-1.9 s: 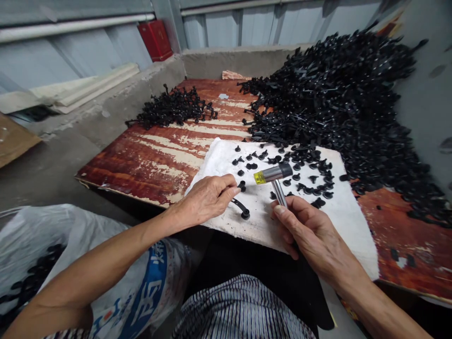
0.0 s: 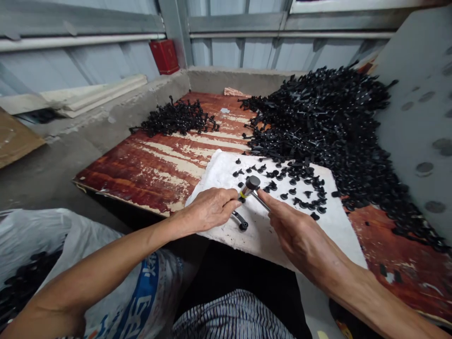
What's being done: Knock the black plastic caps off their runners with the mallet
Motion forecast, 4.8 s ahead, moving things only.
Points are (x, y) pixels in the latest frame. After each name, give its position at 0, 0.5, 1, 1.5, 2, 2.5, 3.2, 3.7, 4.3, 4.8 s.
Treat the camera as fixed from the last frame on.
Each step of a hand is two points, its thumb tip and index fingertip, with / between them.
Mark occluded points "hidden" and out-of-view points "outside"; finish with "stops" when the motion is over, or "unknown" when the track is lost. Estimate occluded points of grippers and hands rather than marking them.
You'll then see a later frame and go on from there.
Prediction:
yellow-tipped mallet: (259, 198) (278, 205) (279, 202) (314, 205) (317, 213) (308, 210) (303, 207) stops
black plastic runner: hidden hidden (267, 126) (262, 154) (276, 197) (267, 200) (228, 197) stops
left hand: (239, 205)/(230, 213) (224, 109)/(221, 106) (262, 133)/(265, 130) (258, 150)/(256, 146) (290, 201)/(272, 196) (294, 191)/(275, 202) (237, 184)/(233, 193) stops
right hand: (276, 217)/(258, 189) (282, 208)/(273, 194) (288, 206)/(273, 195) (307, 201)/(296, 208) (298, 207)/(300, 214) (288, 210)/(291, 218) (287, 210)/(287, 217) stops

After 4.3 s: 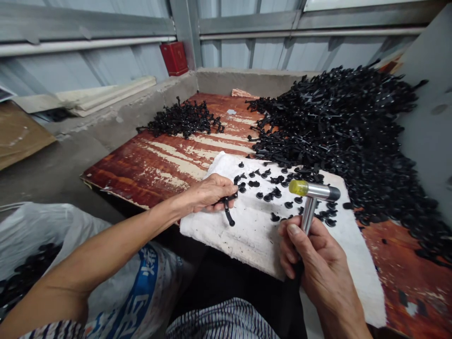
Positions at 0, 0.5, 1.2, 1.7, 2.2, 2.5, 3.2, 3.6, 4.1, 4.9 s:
yellow-tipped mallet: (307, 218) (306, 219) (271, 179) (255, 183) (255, 181) (268, 188) (263, 178) (264, 182) (272, 205) (267, 204)
black plastic runner: (227, 202) (227, 202) (225, 198) (223, 198) (223, 200) (222, 202) (230, 188) (227, 179) (227, 174) (227, 175)
left hand: (242, 190)/(235, 199) (240, 190)/(235, 201) (238, 191)/(232, 198) (238, 192)/(229, 198) (236, 192)/(229, 202) (238, 193)/(227, 203) (234, 179)/(226, 179) (229, 176)/(221, 170) (228, 172)/(221, 168) (228, 171)/(222, 169)
right hand: (288, 221)/(289, 227) (289, 223)/(289, 226) (281, 203)/(266, 168) (276, 206)/(253, 173) (274, 206)/(256, 171) (267, 195)/(257, 190) (246, 176)/(255, 182) (249, 182)/(253, 187) (258, 208)/(260, 211) (259, 208)/(255, 212)

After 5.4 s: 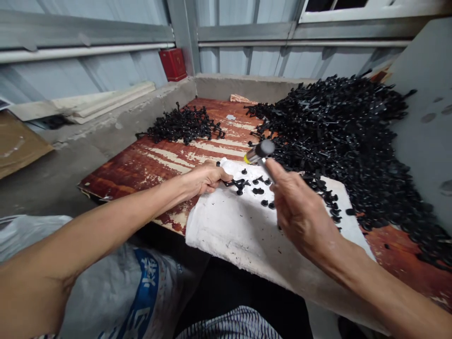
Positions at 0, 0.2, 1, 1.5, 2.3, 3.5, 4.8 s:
yellow-tipped mallet: (267, 168) (256, 173) (270, 192) (293, 208) (298, 228) (297, 230) (266, 196)
black plastic runner: (231, 183) (230, 183) (224, 193) (234, 208) (241, 206) stops
left hand: (233, 180)/(224, 175) (233, 181)/(225, 176) (227, 183)/(223, 184) (243, 196)/(237, 205) (248, 196)/(240, 205) (248, 196)/(239, 203) (244, 195)/(236, 201)
right hand: (276, 194)/(259, 162) (271, 192)/(255, 166) (282, 210)/(263, 188) (292, 216)/(286, 192) (301, 238)/(290, 214) (299, 236)/(288, 212) (281, 206)/(264, 189)

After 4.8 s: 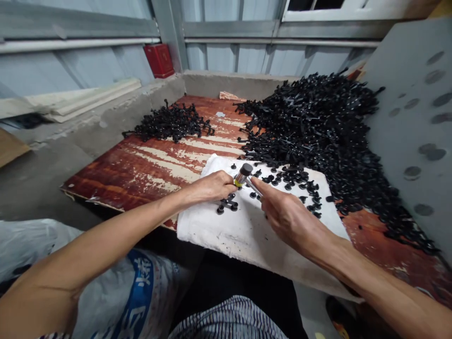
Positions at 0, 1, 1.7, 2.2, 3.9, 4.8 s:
yellow-tipped mallet: (254, 186) (304, 215) (310, 216) (310, 216) hidden (359, 201)
black plastic runner: (228, 198) (249, 207) (251, 205) (252, 205) (249, 205) hidden
left hand: (234, 188)/(226, 193) (251, 200)/(241, 212) (253, 199)/(240, 210) (255, 201)/(241, 211) (250, 198)/(240, 207) (258, 147)/(255, 144)
right hand: (267, 195)/(251, 180) (292, 217)/(289, 223) (300, 221)/(296, 224) (300, 221)/(296, 224) unknown

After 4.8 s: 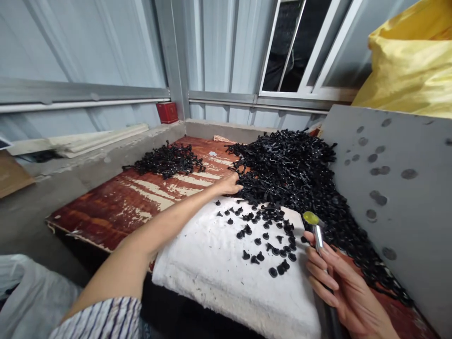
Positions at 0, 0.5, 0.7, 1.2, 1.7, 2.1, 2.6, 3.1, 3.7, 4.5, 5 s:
yellow-tipped mallet: (319, 245) (318, 246) (321, 249) (334, 265) (349, 271) (354, 273) (355, 281) (356, 288) (301, 270) (273, 267) (272, 279)
black plastic runner: hidden (244, 184) (245, 175) (274, 209) (308, 258) (303, 262) (291, 227) (306, 262) (255, 256) (214, 231) (224, 234)
left hand: (241, 187)/(239, 185) (248, 185)/(244, 189) (246, 177)/(243, 178) (272, 196)/(272, 198) (303, 243)/(303, 248) (307, 253)/(311, 258) (305, 231)/(307, 233) (330, 258)/(314, 258) (273, 245)/(262, 249) (226, 229)/(219, 226) (232, 229)/(227, 227)
right hand: (320, 248)/(306, 237) (316, 252)/(305, 240) (320, 253)/(307, 240) (334, 252)/(321, 245) (349, 257)/(336, 243) (343, 263)/(344, 251) (346, 262)/(343, 246) (343, 265)/(337, 257) (284, 250)/(281, 250) (262, 267)/(262, 265) (271, 294)/(264, 271)

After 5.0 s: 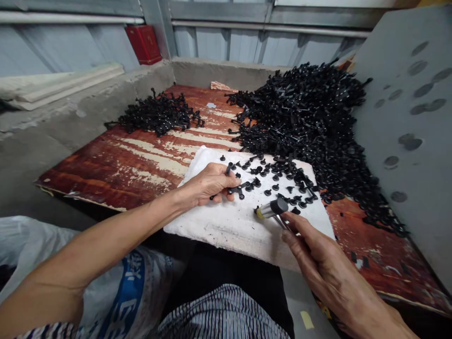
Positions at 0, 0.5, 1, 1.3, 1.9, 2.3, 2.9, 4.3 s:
yellow-tipped mallet: (284, 223) (292, 226) (296, 225) (295, 224) (297, 201) (276, 177) (265, 183) (310, 223)
left hand: (239, 182)/(233, 180) (245, 180)/(239, 181) (243, 181)/(239, 182) (244, 181)/(238, 181) (244, 182)/(239, 182) (244, 181)/(239, 181) (244, 184)/(239, 186) (237, 192)/(230, 190)
right hand: (282, 236)/(275, 217) (291, 231)/(280, 223) (294, 225)/(284, 218) (295, 228)/(285, 217) (297, 215)/(287, 190) (284, 195)/(268, 171) (275, 195)/(265, 175) (307, 228)/(296, 220)

